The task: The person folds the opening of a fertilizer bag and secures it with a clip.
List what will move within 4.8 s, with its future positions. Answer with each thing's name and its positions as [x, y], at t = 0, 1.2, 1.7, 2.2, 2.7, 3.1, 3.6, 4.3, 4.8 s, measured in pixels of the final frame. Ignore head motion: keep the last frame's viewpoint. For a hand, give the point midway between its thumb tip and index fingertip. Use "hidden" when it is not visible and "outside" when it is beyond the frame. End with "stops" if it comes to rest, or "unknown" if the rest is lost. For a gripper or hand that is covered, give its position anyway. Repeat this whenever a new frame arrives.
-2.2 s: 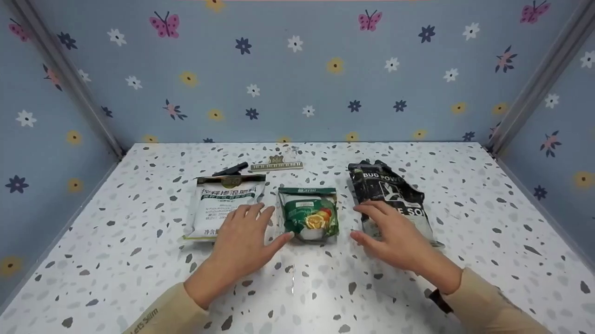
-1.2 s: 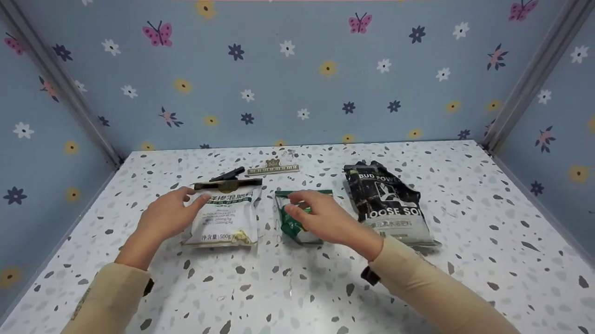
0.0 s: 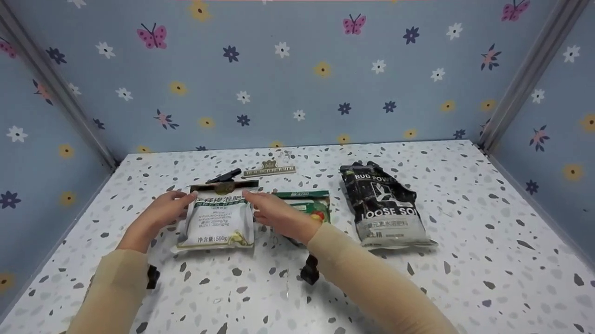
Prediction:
white fertilizer bag: [218, 216] [218, 218] [216, 219] [215, 221] [209, 222] [207, 223] [205, 225] stops
left hand: [186, 189] [181, 186] [183, 185] [177, 182] [167, 179] [167, 176] [159, 182] [155, 187] [154, 189]
right hand: [240, 189] [242, 192] [237, 198] [240, 198] [240, 179] [239, 177] [237, 182] stops

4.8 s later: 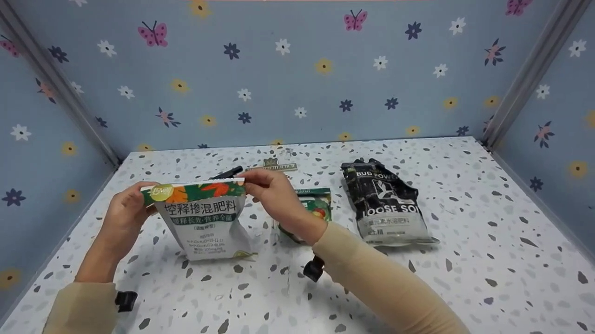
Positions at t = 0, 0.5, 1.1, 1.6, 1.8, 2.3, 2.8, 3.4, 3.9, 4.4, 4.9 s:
black plastic clip: [228, 173] [228, 173] [228, 173] [228, 173] [228, 173] [228, 173] [228, 173] [228, 173] [228, 173] [228, 173] [241, 169]
left hand: [156, 187] [157, 188] [156, 187] [155, 185] [155, 184] [156, 185] [153, 184] [188, 174] [207, 169] [218, 173] [228, 178]
right hand: [234, 178] [224, 170] [193, 185] [200, 188] [203, 187] [222, 181] [227, 183] [228, 182] stops

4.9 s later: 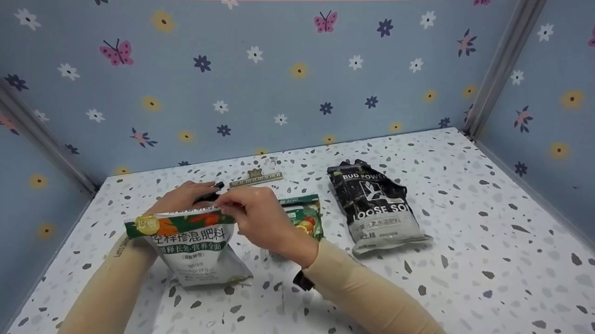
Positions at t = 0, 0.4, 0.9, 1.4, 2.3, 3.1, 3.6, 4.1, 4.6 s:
black plastic clip: [212, 191] [204, 197] [197, 201] [178, 205] [159, 191] [159, 188] [170, 200] [178, 210] [183, 211]
left hand: [211, 195] [200, 201] [193, 210] [177, 210] [148, 179] [146, 176] [160, 184] [171, 196] [172, 199]

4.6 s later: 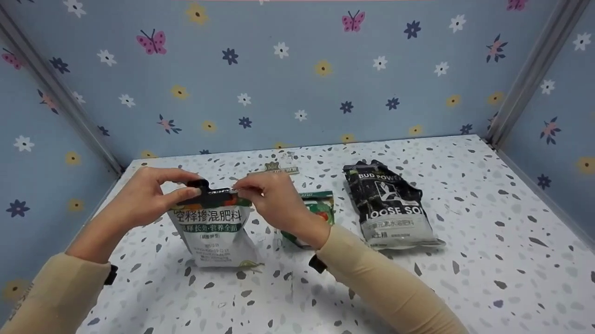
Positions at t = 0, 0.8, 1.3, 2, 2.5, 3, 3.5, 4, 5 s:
white fertilizer bag: [212, 232] [212, 232] [213, 230] [214, 228] [213, 231] [207, 236] [208, 237] [196, 237] [196, 237]
black plastic clip: [205, 195] [204, 193] [206, 190] [211, 182] [210, 181] [207, 197] stops
left hand: [195, 183] [178, 200] [183, 210] [182, 209] [176, 213] [172, 222] [172, 224] [203, 207] [286, 175]
right hand: [230, 187] [232, 187] [235, 187] [238, 210] [232, 213] [219, 223] [223, 226] [238, 216] [331, 174]

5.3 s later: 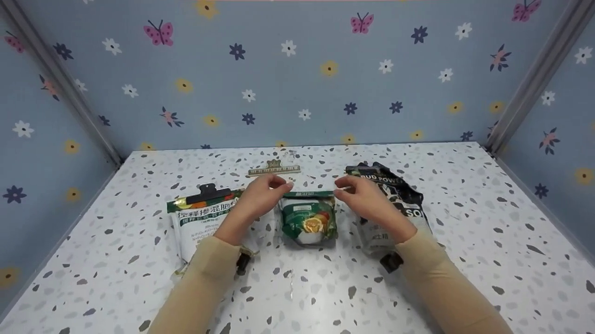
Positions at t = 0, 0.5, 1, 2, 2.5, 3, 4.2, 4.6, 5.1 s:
left hand: [283, 180] [279, 194] [281, 187] [282, 178] [288, 183] [292, 178] [291, 180] stops
right hand: [327, 183] [321, 195] [328, 192] [343, 173] [344, 177] [343, 179] [293, 181] [305, 184] [334, 188]

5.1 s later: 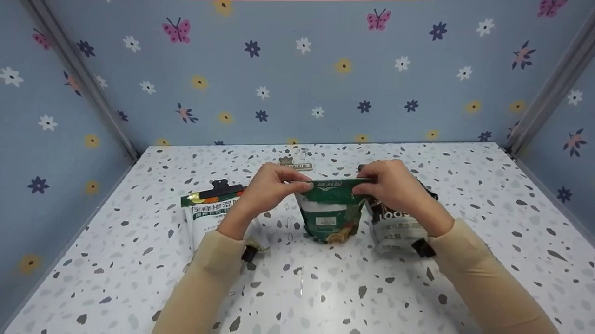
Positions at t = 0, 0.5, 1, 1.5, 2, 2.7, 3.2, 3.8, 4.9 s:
long gold metal clip: [289, 164] [289, 164] [289, 164] [289, 164] [289, 164] [300, 165] [299, 170] [303, 166] [346, 159]
left hand: [304, 180] [303, 180] [299, 178] [294, 153] [295, 143] [283, 156] [284, 162] [298, 156] [328, 146]

